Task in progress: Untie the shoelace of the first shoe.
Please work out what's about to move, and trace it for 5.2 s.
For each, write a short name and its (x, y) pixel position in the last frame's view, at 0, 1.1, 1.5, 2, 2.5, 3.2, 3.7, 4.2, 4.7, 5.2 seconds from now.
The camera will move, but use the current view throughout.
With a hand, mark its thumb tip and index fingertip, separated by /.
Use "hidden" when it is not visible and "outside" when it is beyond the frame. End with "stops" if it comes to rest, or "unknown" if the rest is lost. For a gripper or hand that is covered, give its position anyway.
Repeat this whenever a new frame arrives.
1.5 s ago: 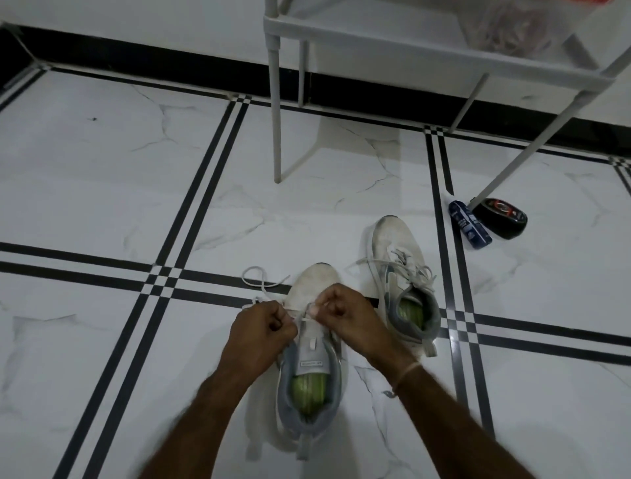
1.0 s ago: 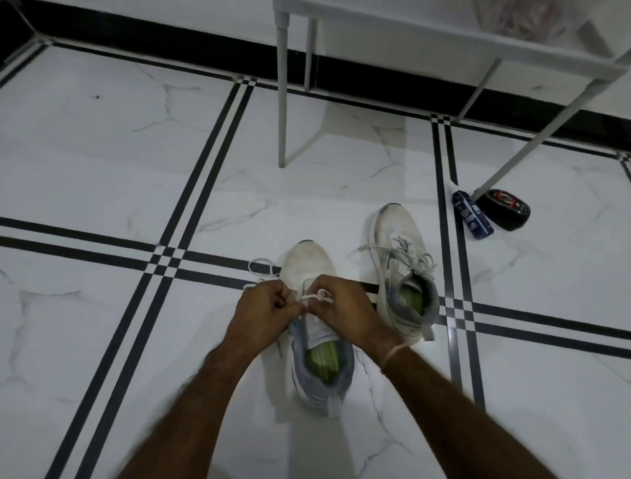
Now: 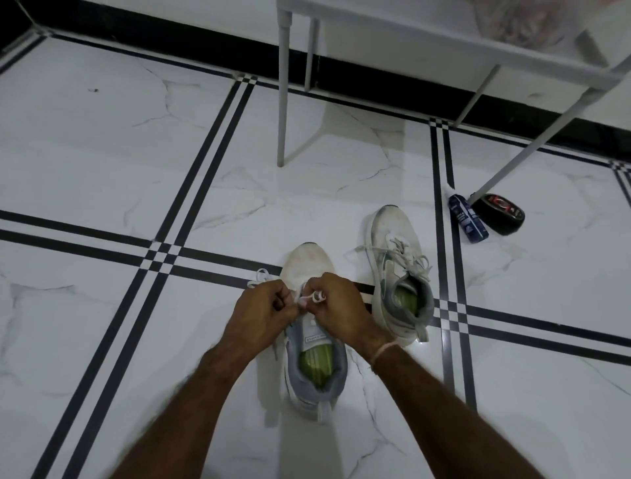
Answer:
white shoelace: (312, 296) (314, 297) (329, 285) (356, 272) (340, 265) (339, 267) (329, 275) (327, 265) (311, 288) (336, 268)
left hand: (296, 308)/(290, 311) (304, 306)/(294, 308) (296, 304)/(293, 305) (304, 306)/(300, 306) (303, 302)/(296, 307) (298, 302)/(292, 305) (299, 299)/(288, 305) (296, 306)/(287, 310) (306, 300)/(294, 309) (302, 304)/(293, 308)
right hand: (301, 300)/(303, 301) (305, 303)/(310, 301) (330, 273)/(330, 286) (375, 256)/(371, 263) (335, 281)/(331, 275) (329, 277)/(331, 280) (317, 274)/(324, 281) (338, 255)/(331, 264) (305, 294)/(306, 283) (324, 267)/(329, 273)

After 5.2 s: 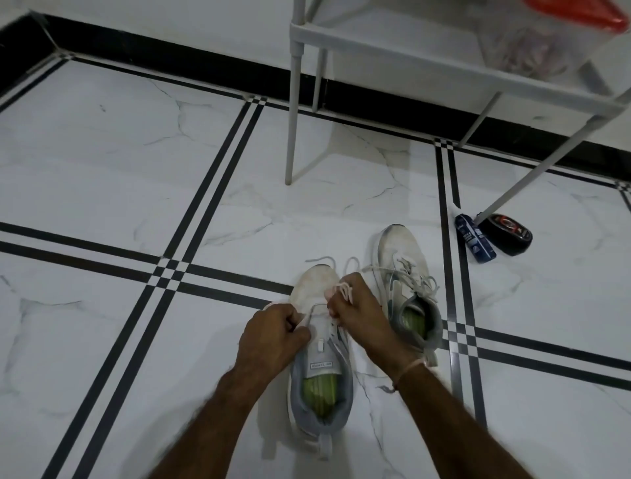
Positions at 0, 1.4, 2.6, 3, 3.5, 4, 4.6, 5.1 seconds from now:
white sneaker with green insole: (319, 354) (319, 357) (319, 364) (314, 355) (315, 356) (314, 355) (307, 360) (316, 359)
white shoelace: (341, 291) (339, 297) (350, 304) (333, 313) (338, 309) (344, 306) (361, 306) (348, 308)
left hand: (306, 327)/(297, 331) (312, 329)/(298, 335) (332, 344)/(315, 336) (327, 334)/(312, 330) (331, 336)/(312, 332) (328, 335)/(311, 330) (321, 340)/(304, 333) (331, 335)/(317, 333)
right hand: (329, 289)/(334, 295) (328, 301)/(335, 302) (370, 281)/(362, 295) (332, 313)/(339, 315) (331, 312)/(341, 316) (336, 308)/(346, 317) (413, 246)/(399, 253) (329, 319)/(347, 318)

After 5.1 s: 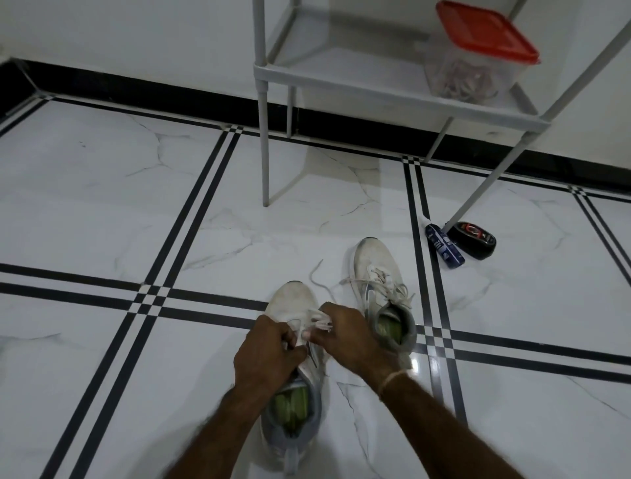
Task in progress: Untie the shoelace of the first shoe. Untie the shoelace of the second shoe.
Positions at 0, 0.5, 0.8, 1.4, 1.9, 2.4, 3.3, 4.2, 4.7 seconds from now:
white sneaker with green insole: (295, 372) (283, 376) (287, 369) (287, 369) (287, 369) (287, 369) (287, 369) (294, 362) (280, 287)
white shoelace: (320, 318) (340, 310) (381, 268) (397, 269) (398, 270) (462, 324) (487, 350) (477, 356) (477, 356)
left hand: (306, 347)/(292, 345) (313, 344)/(286, 310) (318, 300)/(327, 313) (370, 273)/(367, 298) (383, 242)/(380, 273) (416, 319)/(419, 330) (483, 363)/(483, 342) (293, 349)/(278, 346) (308, 290)/(290, 268)
right hand: (303, 331)/(320, 328) (343, 275)/(339, 285) (374, 253)/(355, 248) (407, 243)/(379, 247) (372, 264)/(370, 260) (475, 289)/(458, 296) (493, 348)/(489, 340) (294, 378)/(306, 338) (329, 300)/(338, 277)

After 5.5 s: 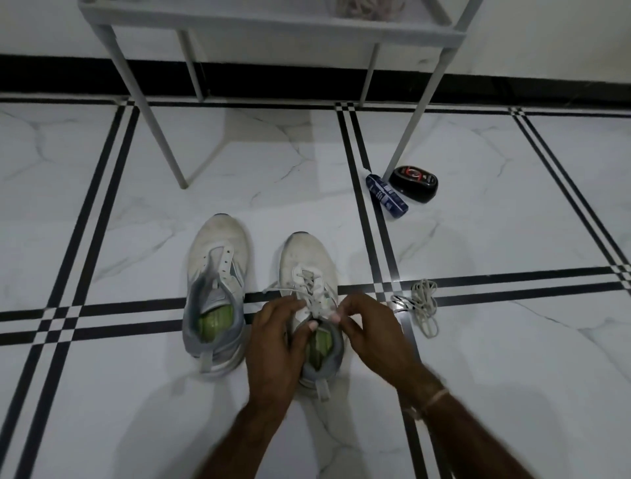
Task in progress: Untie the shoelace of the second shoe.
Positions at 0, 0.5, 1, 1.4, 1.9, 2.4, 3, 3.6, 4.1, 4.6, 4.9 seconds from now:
white sneaker with green insole: (311, 311) (320, 313) (315, 315) (322, 321) (324, 323) (330, 308) (331, 315) (323, 322) (321, 328) stops
white shoelace: (312, 291) (338, 267) (316, 298) (318, 291) (333, 303) (330, 284) (345, 287) (322, 302) (322, 302) (320, 307) (335, 307)
left hand: (311, 319)/(304, 302) (321, 316)/(312, 310) (313, 306)/(318, 302) (326, 331)/(320, 310) (325, 332)/(322, 314) (244, 262)/(257, 259) (319, 324)/(310, 323) (321, 326)/(311, 322) (305, 323)/(303, 299) (301, 295)/(310, 300) (343, 316)/(329, 317)
right hand: (334, 312)/(340, 317) (366, 218)/(356, 231) (318, 311)/(330, 316) (324, 284)/(325, 286) (346, 299)/(342, 305) (402, 264)/(409, 254) (395, 246)/(392, 241) (329, 330)/(348, 317) (338, 326)/(345, 316) (346, 325)/(358, 320) (346, 324)/(355, 322)

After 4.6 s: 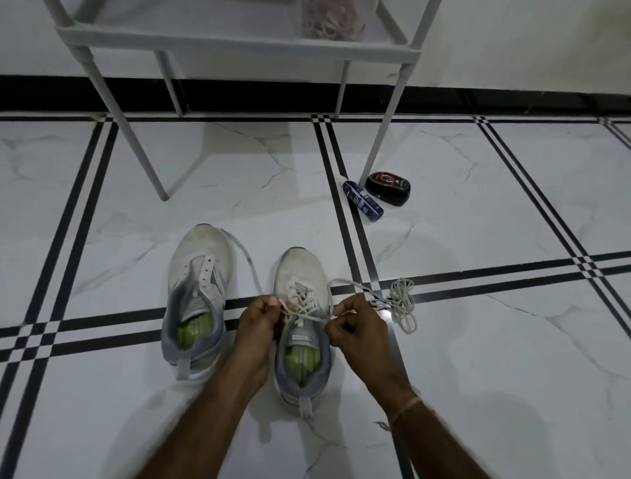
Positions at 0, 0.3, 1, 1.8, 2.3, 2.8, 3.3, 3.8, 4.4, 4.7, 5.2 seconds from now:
white sneaker with green insole: (302, 329) (303, 329) (301, 326) (306, 329) (304, 326) (305, 335) (303, 340) (310, 340) stops
white shoelace: (300, 307) (314, 306) (309, 309) (291, 309) (299, 303) (304, 310) (307, 314) (316, 307) (317, 313) (306, 328) (308, 329)
left hand: (283, 298)/(291, 302) (323, 316)/(310, 317) (316, 320)/(306, 323) (255, 285)/(258, 290) (296, 323)/(291, 309) (287, 321)/(292, 318) (287, 322)/(289, 325) (292, 323)/(293, 327) stops
right hand: (327, 324)/(337, 319) (326, 323)/(335, 322) (324, 322)/(329, 334) (329, 325)/(334, 332) (301, 325)/(302, 314) (310, 310)/(315, 314) (315, 310)/(320, 315) (340, 288)/(333, 302) (330, 298)/(323, 308) (292, 336)/(300, 333) (293, 339)/(306, 336)

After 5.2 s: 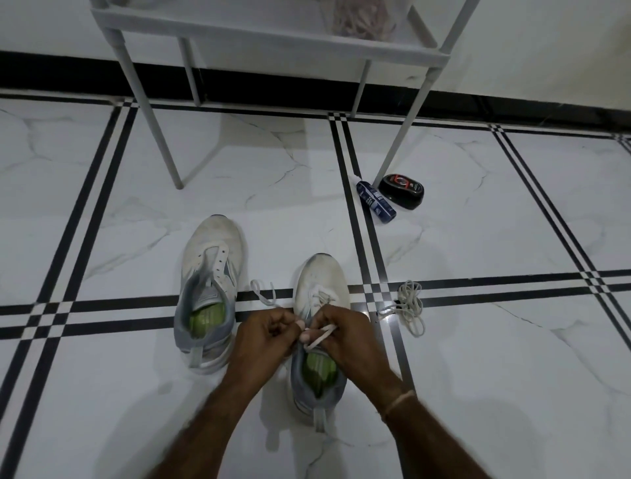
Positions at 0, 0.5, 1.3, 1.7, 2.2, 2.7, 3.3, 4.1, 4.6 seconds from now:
white shoelace: (319, 327) (337, 301) (314, 308) (305, 305) (297, 301) (307, 303) (292, 307) (312, 304) (314, 311)
left hand: (298, 322)/(301, 328) (299, 324)/(302, 326) (311, 309)/(310, 308) (291, 289)/(298, 295) (279, 286)/(290, 292) (296, 284)/(305, 293) (287, 293)/(290, 301) (319, 306)/(318, 315) (321, 333)/(307, 313)
right hand: (301, 335)/(315, 334) (350, 286)/(351, 272) (341, 322)/(346, 319) (336, 318)/(341, 320) (336, 316)/(343, 337) (336, 316)/(343, 333) (336, 318)/(343, 337) (333, 320)/(342, 337) (331, 325)/(323, 316)

